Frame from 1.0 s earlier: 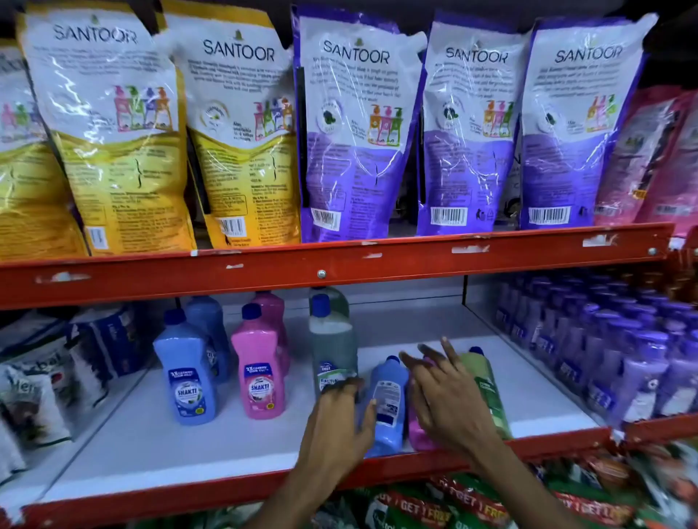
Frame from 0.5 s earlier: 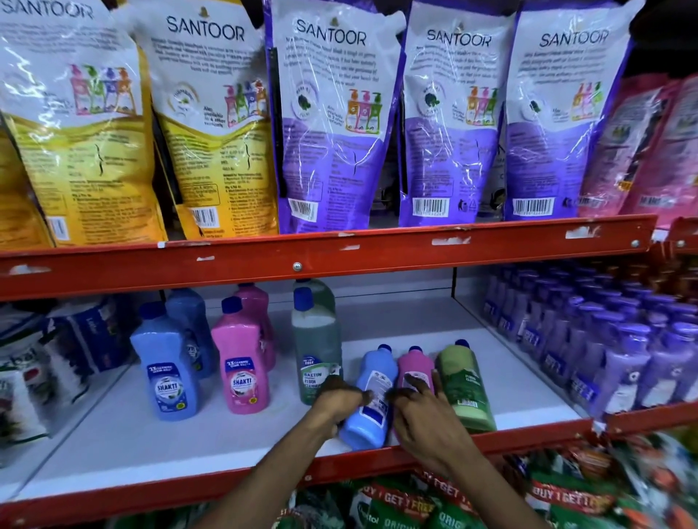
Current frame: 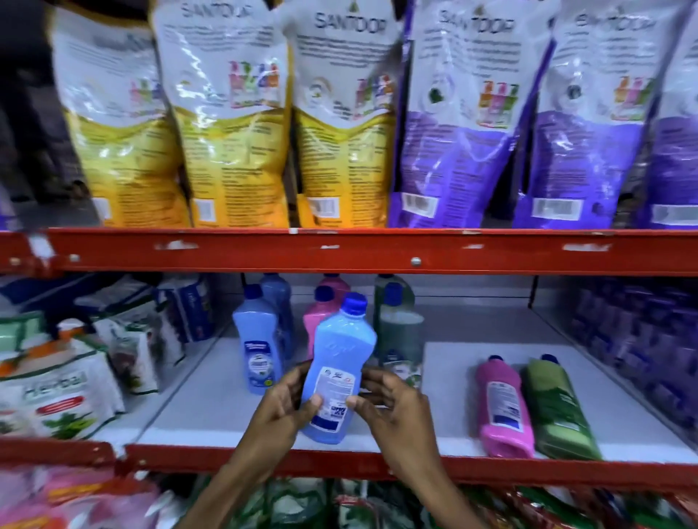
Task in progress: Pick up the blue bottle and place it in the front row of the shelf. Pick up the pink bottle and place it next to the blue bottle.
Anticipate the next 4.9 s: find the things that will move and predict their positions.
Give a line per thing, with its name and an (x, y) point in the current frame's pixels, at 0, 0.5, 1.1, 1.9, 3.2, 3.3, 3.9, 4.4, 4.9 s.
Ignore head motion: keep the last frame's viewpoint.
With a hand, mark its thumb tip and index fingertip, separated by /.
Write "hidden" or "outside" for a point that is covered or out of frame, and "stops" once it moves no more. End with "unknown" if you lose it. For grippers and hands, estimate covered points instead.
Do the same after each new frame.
blue cleaner bottle: (337, 371) (247, 368) (244, 372) (236, 380) stops
pink cleaner bottle: (504, 407) (504, 407) (504, 407) (504, 407) (415, 370) (377, 368) (325, 376) (322, 376) (319, 382)
left hand: (321, 397)/(324, 364) (239, 396)/(239, 376) (240, 405)/(220, 372) (315, 430)/(307, 371) (405, 410)/(403, 375) (364, 406)/(363, 370) (305, 411)/(308, 401) (326, 413)/(298, 377) (341, 430)/(329, 379)
right hand: (349, 401)/(351, 375) (271, 386)/(264, 359) (263, 404)/(262, 369) (362, 408)/(367, 356) (427, 408)/(432, 380) (386, 405)/(392, 378) (342, 411)/(338, 380) (339, 412)/(335, 378) (394, 409)/(398, 360)

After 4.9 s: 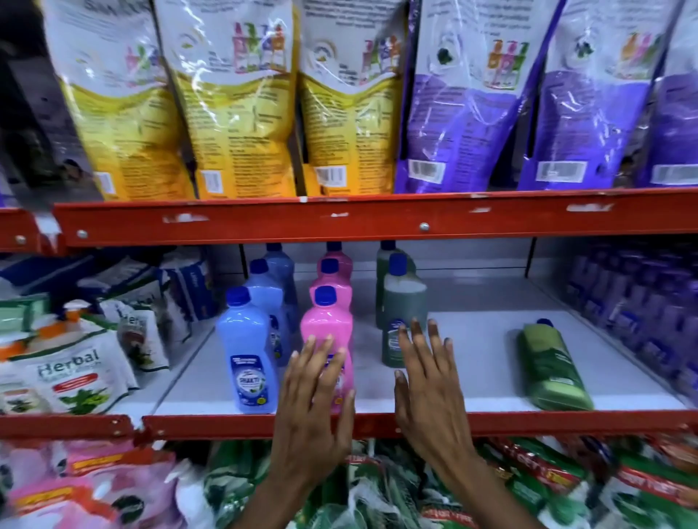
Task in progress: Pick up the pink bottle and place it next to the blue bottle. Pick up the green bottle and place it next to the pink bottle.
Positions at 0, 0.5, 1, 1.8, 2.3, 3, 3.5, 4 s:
green cleaner bottle: (553, 365) (553, 365) (538, 355) (421, 343) (413, 339) (417, 348) (414, 342) (412, 349)
left hand: (352, 392)/(339, 345) (513, 358)/(494, 327) (530, 377)/(535, 364) (398, 374)/(406, 361) (416, 366)/(389, 329) (368, 400)/(326, 374) (357, 392)/(301, 356) (282, 386)/(224, 353)
right hand: (401, 371)/(403, 326) (565, 368)/(580, 347) (558, 366)/(550, 362) (442, 363)/(437, 332) (433, 365)/(426, 332) (394, 395)/(453, 344) (380, 385)/(443, 340) (290, 384)/(353, 346)

